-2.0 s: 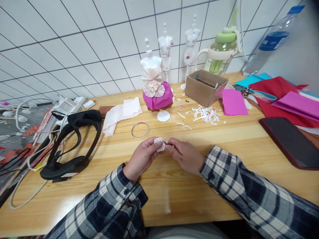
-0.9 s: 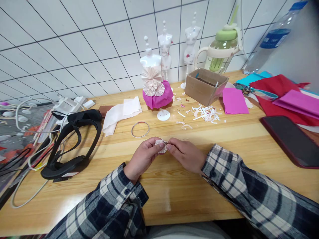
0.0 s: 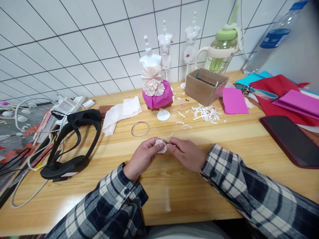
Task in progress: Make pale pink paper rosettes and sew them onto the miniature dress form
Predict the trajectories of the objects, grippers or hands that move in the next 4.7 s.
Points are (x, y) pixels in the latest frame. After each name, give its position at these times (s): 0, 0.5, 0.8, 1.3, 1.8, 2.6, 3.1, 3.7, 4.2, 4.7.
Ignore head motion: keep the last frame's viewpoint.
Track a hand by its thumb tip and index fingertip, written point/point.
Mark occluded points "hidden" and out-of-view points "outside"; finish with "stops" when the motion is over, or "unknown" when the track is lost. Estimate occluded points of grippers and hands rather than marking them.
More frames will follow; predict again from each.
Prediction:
small pale pink paper rosette: (161, 146) (162, 148) (162, 148) (158, 141) (158, 135) (166, 144) (168, 145) (166, 144) stops
black thread snips: (167, 142) (167, 144) (167, 144) (181, 143) (185, 134) (181, 135) (178, 135) (181, 133) (181, 132) (187, 131)
left hand: (166, 145)/(165, 146) (167, 146)/(166, 148) (167, 146)/(166, 148) (156, 137)/(159, 138) (152, 136)/(150, 131) (162, 145)/(161, 139) (165, 145)/(165, 146) (161, 150)/(166, 148) (142, 139)/(143, 136) (140, 137)/(141, 138)
right hand: (167, 146)/(170, 152) (167, 146)/(170, 152) (167, 146)/(171, 152) (175, 131)/(171, 141) (180, 122)/(179, 133) (169, 143)/(171, 140) (167, 143)/(170, 143) (181, 137)/(175, 130) (182, 135)/(177, 129) (169, 150)/(163, 150)

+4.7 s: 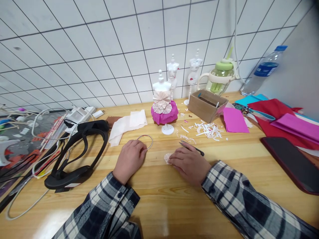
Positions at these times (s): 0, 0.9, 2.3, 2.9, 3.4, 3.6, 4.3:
small pale pink paper rosette: (168, 158) (173, 153) (176, 154) stops
thin tape ring: (145, 142) (155, 142) (152, 146) (161, 153) (153, 146) stops
pile of paper scraps: (208, 131) (208, 131) (208, 131) (208, 131) (202, 128) (195, 130) hidden
left hand: (146, 149)/(146, 150) (154, 151)/(155, 150) (156, 150)/(156, 154) (167, 166)/(171, 159) (158, 154)/(162, 149) stops
right hand: (174, 165)/(168, 164) (173, 163)/(169, 161) (190, 142)/(184, 137) (170, 164)/(170, 150) (205, 127)/(209, 124) (194, 132)/(199, 126) (177, 116)/(174, 113)

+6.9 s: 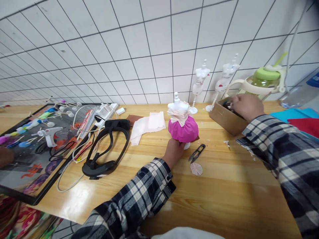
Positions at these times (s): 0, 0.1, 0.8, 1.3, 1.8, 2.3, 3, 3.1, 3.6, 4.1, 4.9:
black thread snips: (197, 153) (197, 153) (197, 153) (197, 153) (197, 153) (197, 153) (197, 153) (197, 153) (200, 157) (222, 140) (255, 157)
miniature dress form with magenta skirt: (182, 123) (183, 124) (185, 124) (186, 124) (184, 123) (188, 123) (188, 122) (188, 121) (178, 120) (180, 120) (196, 116)
left hand: (184, 140)/(185, 140) (185, 140)/(185, 140) (185, 141)/(186, 140) (185, 141)/(186, 140) (185, 140)/(186, 140) (184, 141)/(186, 140) (185, 141)/(186, 140) (185, 140)/(185, 140) (183, 137)/(183, 139) (184, 138)/(184, 140) (192, 136)/(191, 132)
right hand: (233, 99)/(234, 104) (227, 105)/(230, 107) (234, 97)/(234, 101) (244, 109)/(235, 106) (249, 145)/(251, 132) (221, 145)/(233, 139) (233, 154)/(243, 144) (222, 151)/(231, 143) (206, 154)/(202, 154) (229, 146)/(225, 139) (208, 143)/(210, 135)

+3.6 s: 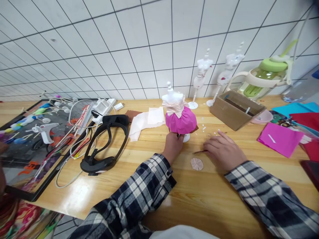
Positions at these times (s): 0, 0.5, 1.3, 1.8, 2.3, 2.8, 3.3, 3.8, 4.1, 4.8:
black thread snips: (201, 151) (225, 134) (261, 150) stops
thin tape ring: hidden hidden (180, 126) (180, 158) (195, 130) (181, 128) (180, 128) (181, 129) (180, 128) (171, 134)
miniature dress form with magenta skirt: (178, 114) (181, 114) (196, 110) (204, 114) (246, 129) (201, 106) (197, 107) stops
left hand: (183, 132)/(183, 134) (184, 133)/(184, 135) (192, 131)/(192, 126) (187, 172)/(189, 162) (202, 134)/(200, 132) (194, 130)/(189, 129) (189, 130)/(189, 128) (189, 133)/(190, 129) (189, 133)/(189, 130) (180, 139)/(180, 129)
right hand: (207, 149)/(202, 149) (230, 140)/(226, 133) (209, 137)/(211, 129) (208, 145)/(200, 137) (203, 143)/(198, 138) (219, 147)/(210, 140) (210, 149)/(208, 139) (209, 152)/(203, 142) (211, 149)/(204, 149) (246, 104)/(244, 102)

